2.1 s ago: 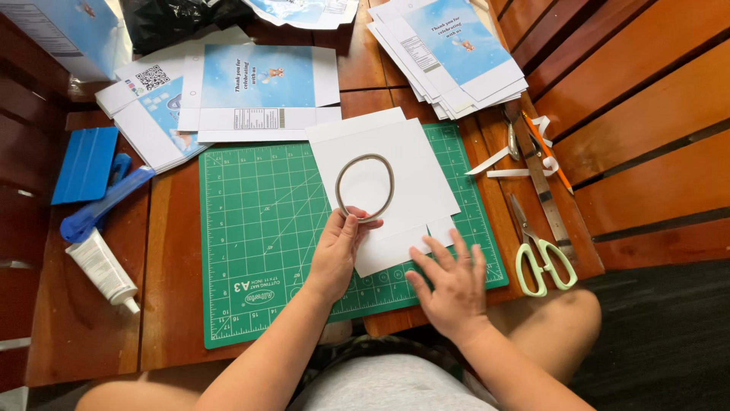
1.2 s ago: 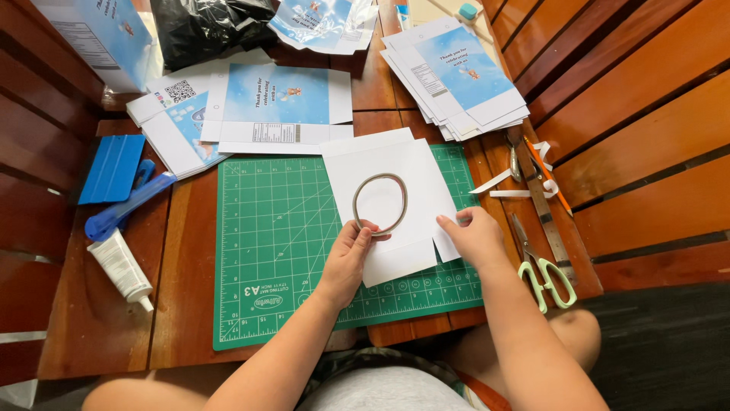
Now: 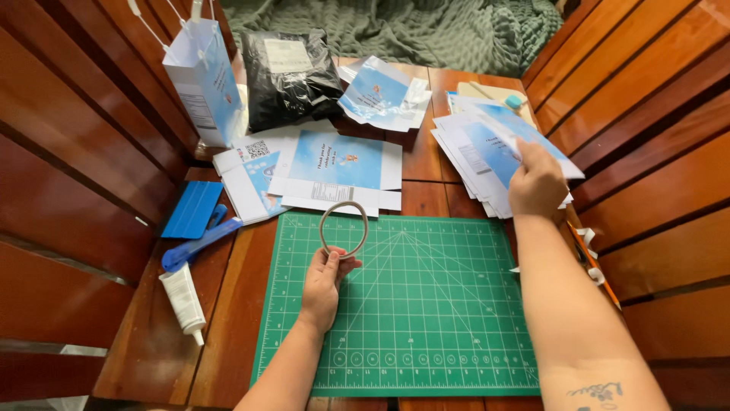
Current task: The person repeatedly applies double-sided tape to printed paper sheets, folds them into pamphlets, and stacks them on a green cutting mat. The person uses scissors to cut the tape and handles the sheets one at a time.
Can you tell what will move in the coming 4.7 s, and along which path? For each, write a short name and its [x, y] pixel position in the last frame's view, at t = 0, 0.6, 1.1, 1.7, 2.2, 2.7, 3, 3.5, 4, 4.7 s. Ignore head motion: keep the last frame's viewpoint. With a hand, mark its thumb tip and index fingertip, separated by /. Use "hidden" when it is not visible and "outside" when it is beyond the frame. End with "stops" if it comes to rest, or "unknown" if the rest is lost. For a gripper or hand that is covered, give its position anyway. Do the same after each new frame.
roll of double-sided tape: [343, 229] [343, 228] [342, 229] [343, 230] [341, 229] [314, 232] [325, 232] [348, 233] [396, 252] [412, 244]
blue and white printed paper sheet: [519, 135] [502, 159] stops
blue and white printed paper sheet: [338, 170] [338, 170] [335, 172] [334, 170] [326, 164] [409, 211] [422, 236] stops
left hand: [331, 253]/[341, 253] [330, 250]/[340, 251] [329, 252]/[339, 252] [329, 252]/[341, 252] [329, 251]/[340, 252] [307, 256]/[318, 255] [316, 256]/[327, 256] [336, 257]/[352, 259] [382, 264]/[380, 248] [395, 263]/[394, 259]
right hand: [528, 154]/[520, 143] [428, 188]/[422, 175] [389, 211]/[379, 196] [381, 198]/[379, 190] [375, 175]/[377, 168] [413, 262]/[399, 258] [387, 289]/[380, 287] [382, 288]/[385, 264] [398, 267]/[388, 265] [401, 264]/[403, 238]

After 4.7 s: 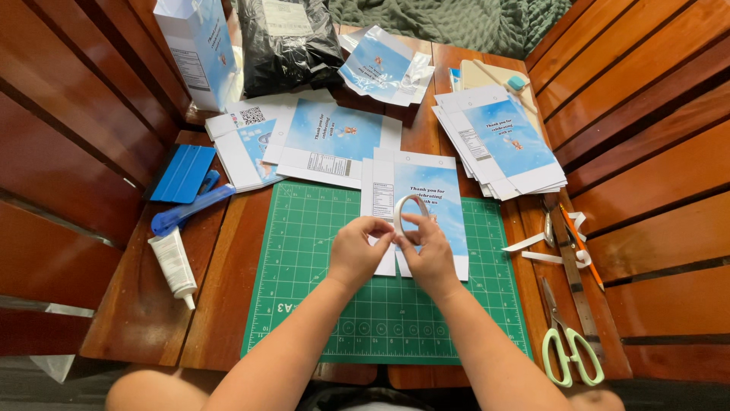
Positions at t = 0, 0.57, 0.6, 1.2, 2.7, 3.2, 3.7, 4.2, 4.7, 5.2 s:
roll of double-sided tape: [411, 218] [425, 222] [428, 222] [426, 289] [422, 289] [423, 285] [424, 284] [424, 283] [425, 285] [431, 281]
left hand: [393, 236]/[392, 233] [374, 219]/[371, 203] [371, 220]/[366, 198] [370, 263]/[369, 258] [377, 273]/[370, 264] [376, 274]/[370, 264] [376, 273]/[370, 264] [376, 273]/[371, 263] [387, 271]/[377, 256] [394, 274]/[377, 242]
right hand: [398, 238]/[402, 212] [408, 220]/[410, 219] [412, 220]/[414, 219] [389, 272]/[392, 273] [385, 270]/[392, 274] [391, 269]/[393, 273] [395, 268]/[404, 271] [394, 267]/[407, 265] [394, 267]/[409, 269] [405, 261]/[418, 268]

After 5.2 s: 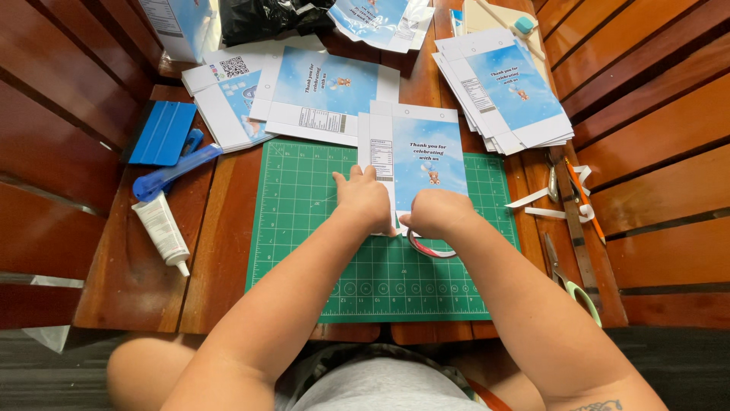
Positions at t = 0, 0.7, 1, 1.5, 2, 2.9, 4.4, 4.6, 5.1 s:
roll of double-sided tape: [433, 240] [412, 201] [423, 190] [419, 186] [421, 186] [423, 189] [393, 161] stops
blue and white printed paper sheet: [413, 169] [411, 162] [403, 151] stops
scissors with pale green handles: [565, 283] [565, 283] [556, 286] [566, 304] [569, 286] [432, 259] [558, 242] stops
left hand: [395, 234]/[376, 201] [399, 224]/[392, 219] [410, 213]/[408, 210] [409, 213]/[404, 210] [410, 211]/[407, 207] [414, 212]/[409, 204] [384, 177]/[385, 175] stops
right hand: [407, 220]/[420, 227] [407, 214]/[407, 195] [539, 274]/[547, 261] [564, 320]/[571, 280] [569, 310]/[568, 272] [427, 272]/[434, 250] [459, 227]/[451, 211] [383, 242]/[389, 214] [445, 186]/[462, 180]

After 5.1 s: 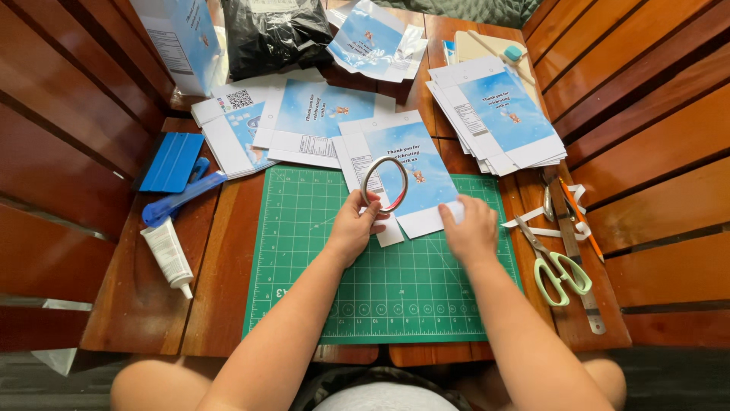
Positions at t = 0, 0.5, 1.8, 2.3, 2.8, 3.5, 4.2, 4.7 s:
roll of double-sided tape: [384, 185] [377, 180] [382, 190] [397, 197] [402, 194] [420, 201] [421, 247] [415, 246]
left hand: [377, 200]/[377, 199] [372, 196]/[373, 196] [369, 198]/[372, 200] [380, 209]/[386, 192] [388, 202]/[387, 201] [394, 203]/[392, 204] [363, 230]/[359, 227] [367, 233]/[363, 229]
right hand: [440, 208]/[457, 202] [444, 191]/[456, 186] [378, 205]/[371, 195] [385, 211]/[379, 190] [393, 203]/[397, 192] [406, 205]/[410, 196] [387, 240]/[391, 238] [382, 234]/[386, 232]

